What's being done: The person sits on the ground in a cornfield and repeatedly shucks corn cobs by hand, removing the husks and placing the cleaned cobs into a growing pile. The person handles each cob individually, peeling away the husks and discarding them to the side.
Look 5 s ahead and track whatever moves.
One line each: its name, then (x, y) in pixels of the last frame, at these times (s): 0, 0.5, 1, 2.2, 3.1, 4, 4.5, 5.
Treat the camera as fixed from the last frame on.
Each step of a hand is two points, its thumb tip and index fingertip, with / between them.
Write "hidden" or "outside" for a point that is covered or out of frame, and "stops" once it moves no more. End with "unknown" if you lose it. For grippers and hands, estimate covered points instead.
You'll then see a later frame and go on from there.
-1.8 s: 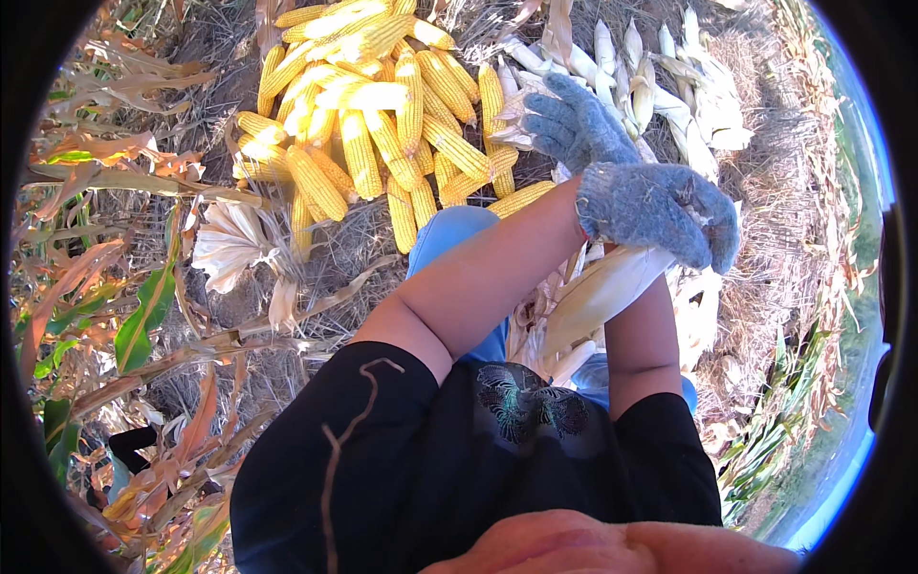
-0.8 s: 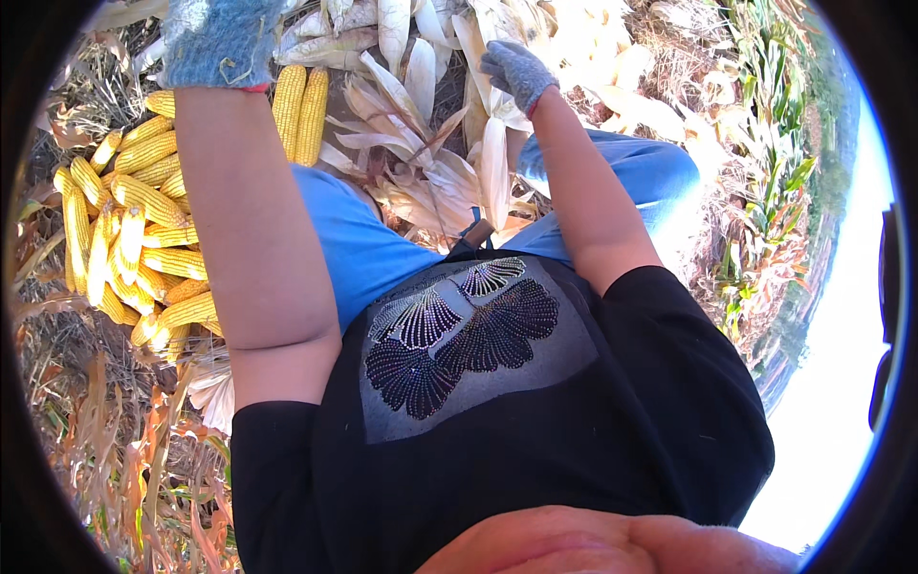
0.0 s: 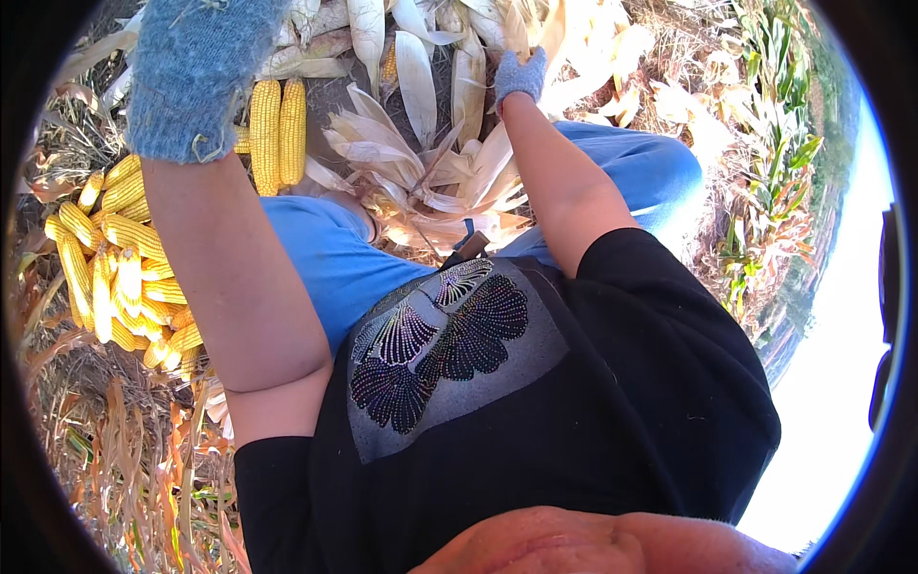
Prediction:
large ear of corn with reddish tip: (469, 83) (486, 53) (465, 63) (182, 59) (179, 39) (182, 42) (140, 62) outside
right hand: (509, 56)/(531, 54) (452, 93)/(492, 80) (455, 49)/(449, 42) (327, 77)/outside (354, 69)/(329, 11) (355, 90)/(346, 5) (380, 76)/outside (273, 22)/outside

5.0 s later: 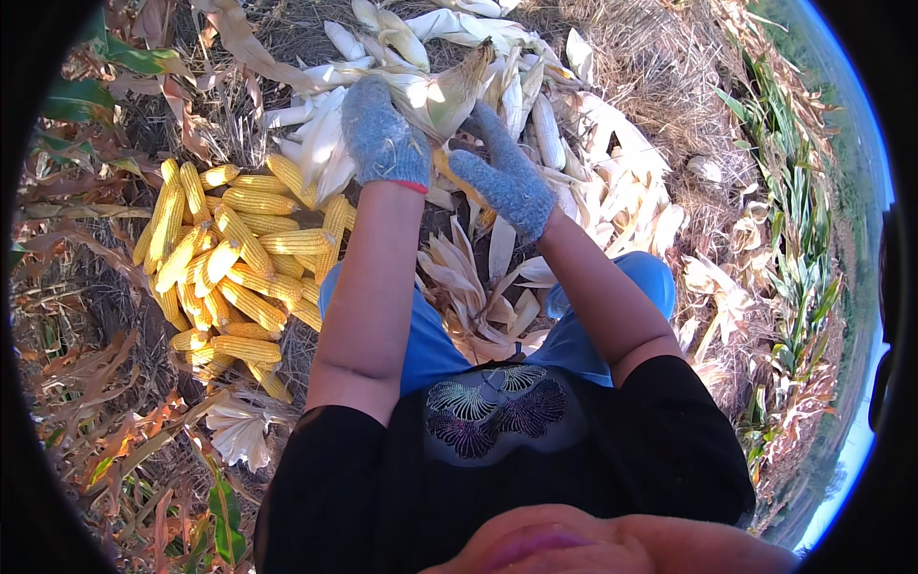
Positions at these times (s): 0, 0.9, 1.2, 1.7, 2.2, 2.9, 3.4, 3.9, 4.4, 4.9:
large ear of corn with reddish tip: (430, 100) (570, 97) (607, 98) (480, 133) (468, 129) (477, 118) (480, 115) (526, 97) (576, 106) (507, 115)
left hand: (369, 81)/(379, 69) (394, 127)/(414, 99) (418, 130)/(412, 112) (450, 82)/(449, 71) (415, 89)/(411, 75) (429, 78)/(437, 60) (414, 86)/(425, 68) (471, 89)/(479, 98) (492, 158)/(489, 185) (468, 124)/(451, 102)
right hand: (457, 152)/(466, 108) (594, 81)/(573, 71) (625, 82)/(614, 69) (472, 175)/(490, 124) (458, 174)/(494, 113) (468, 166)/(503, 108) (468, 144)/(506, 93) (548, 83)/(520, 79) (572, 86)/(559, 83) (501, 152)/(525, 99)

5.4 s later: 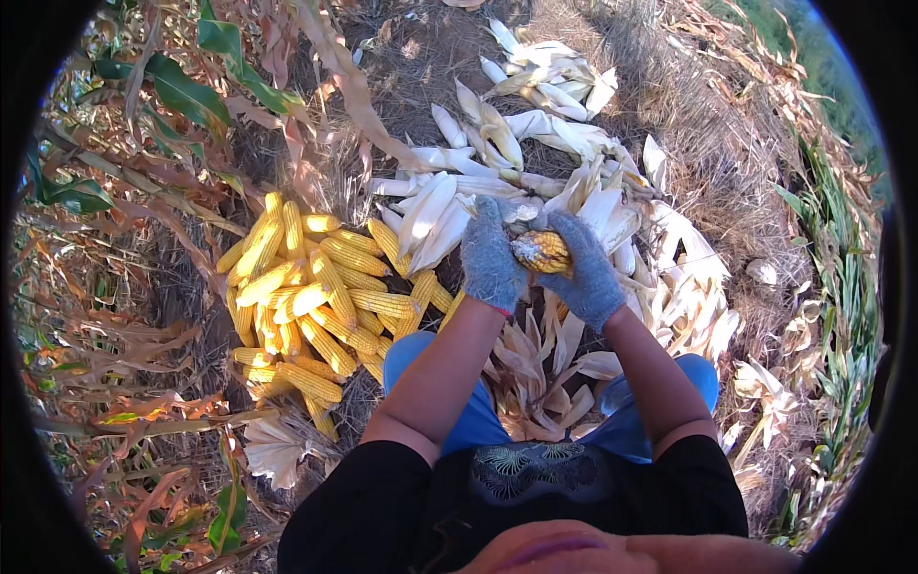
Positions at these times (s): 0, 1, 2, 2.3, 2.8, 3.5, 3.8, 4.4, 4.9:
large ear of corn with reddish tip: (542, 251) (655, 214) (643, 207) (637, 203) (629, 206) (645, 217) (632, 216) (698, 206) (548, 253)
bunch of corn husk leaves: hidden hidden hidden hidden hidden hidden hidden (620, 282) (574, 160)
left hand: (482, 195)/(510, 200) (496, 200)/(525, 216) (614, 289)/(604, 245) (605, 291)/(599, 251) (602, 299)/(592, 263) (596, 309)/(581, 251) (608, 292)/(583, 214) (597, 269)/(592, 226) (556, 230)/(567, 218)
right hand: (545, 272)/(555, 219) (669, 196)/(653, 185) (654, 205)/(643, 179) (661, 200)/(643, 177) (631, 193)/(627, 180) (655, 187)/(641, 182) (625, 209)/(627, 183) (682, 202)/(689, 179) (597, 259)/(588, 229)

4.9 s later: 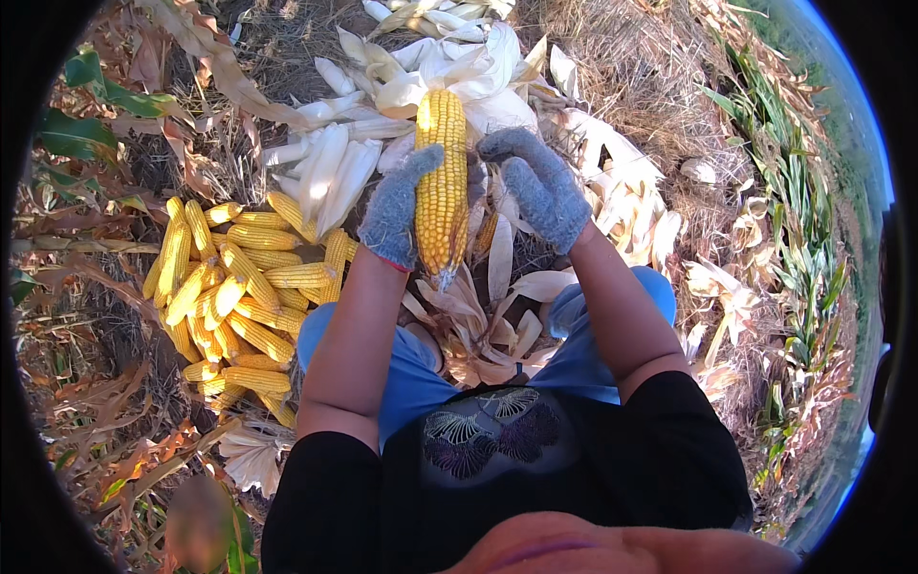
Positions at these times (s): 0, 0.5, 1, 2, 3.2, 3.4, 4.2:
large ear of corn with reddish tip: (440, 184) (483, 224) (493, 234) (481, 177) (519, 173) (505, 152) (406, 208)
bunch of corn husk leaves: (452, 75) (523, 91) (545, 56) hidden hidden hidden hidden
left hand: (442, 155)/(457, 140) (504, 239)/(495, 174) (496, 252)/(506, 198) (449, 145)/(475, 142) (500, 205)/(521, 198) (437, 149)/(478, 157) (315, 139)/(333, 143)
right hand: (495, 178)/(481, 147) (520, 120)/(496, 122) (563, 93)/(533, 93) (548, 100)/(527, 93) (574, 79)/(546, 82) (577, 78)/(543, 73) (460, 236)/(433, 210)

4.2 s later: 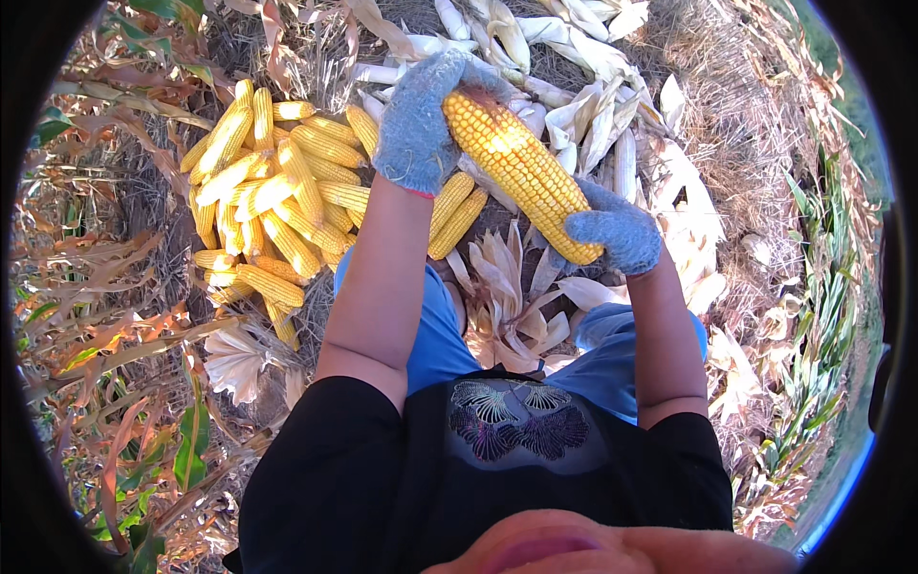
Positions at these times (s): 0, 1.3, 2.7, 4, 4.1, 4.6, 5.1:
large ear of corn with reddish tip: (522, 172) (518, 149) (401, 148) (303, 90) stops
left hand: (456, 64)/(472, 77) (412, 51)/(432, 62) (429, 80)/(442, 97) (479, 134)/(482, 121) (495, 138)/(497, 122) (523, 167)/(530, 157) (541, 200)/(550, 190)
right hand: (570, 223)/(537, 184) (552, 231)/(565, 165) (427, 161)/(413, 156) (684, 372)/(676, 365) (668, 331)/(659, 328) (600, 295)/(613, 285) (610, 313)/(613, 309)

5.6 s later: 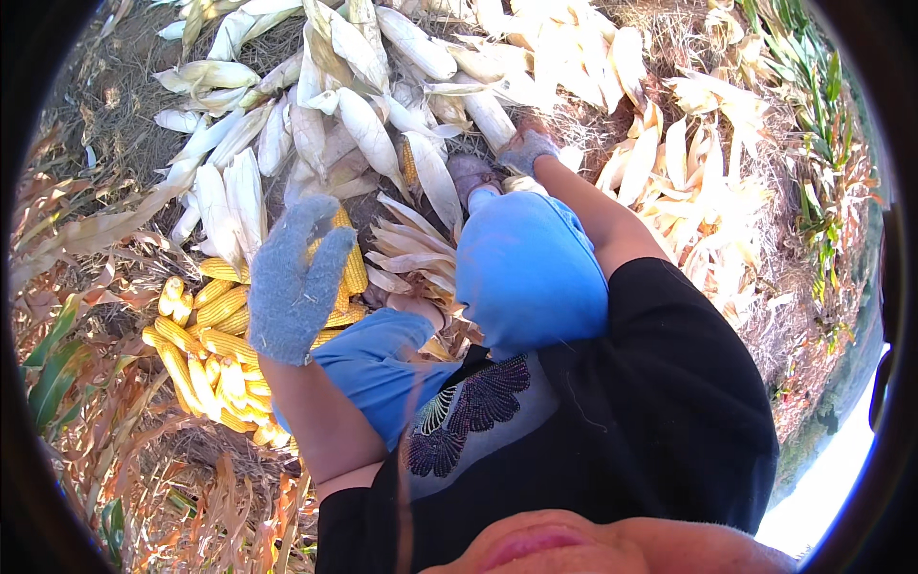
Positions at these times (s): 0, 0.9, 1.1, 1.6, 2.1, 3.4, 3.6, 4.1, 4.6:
ear of corn with pale husk: (491, 118) (241, 175) (195, 210) (187, 285) (188, 307) (200, 338) (203, 320) (193, 319) (192, 313)
left hand: (345, 234)/(332, 208) (278, 162)/(246, 120) (162, 217)/(186, 161) (117, 303)/(121, 245) (126, 291)/(134, 262) (133, 329)/(131, 280) (134, 307)/(139, 259) (140, 304)/(141, 271) (145, 295)/(142, 268)
right hand: (502, 156)/(521, 140) (170, 120)/(126, 27) (207, 213)/(212, 111) (217, 249)/(218, 261) (263, 318)/(220, 232) (249, 328)/(243, 279) (258, 328)/(250, 267) (278, 327)/(237, 245) (277, 327)/(235, 243)

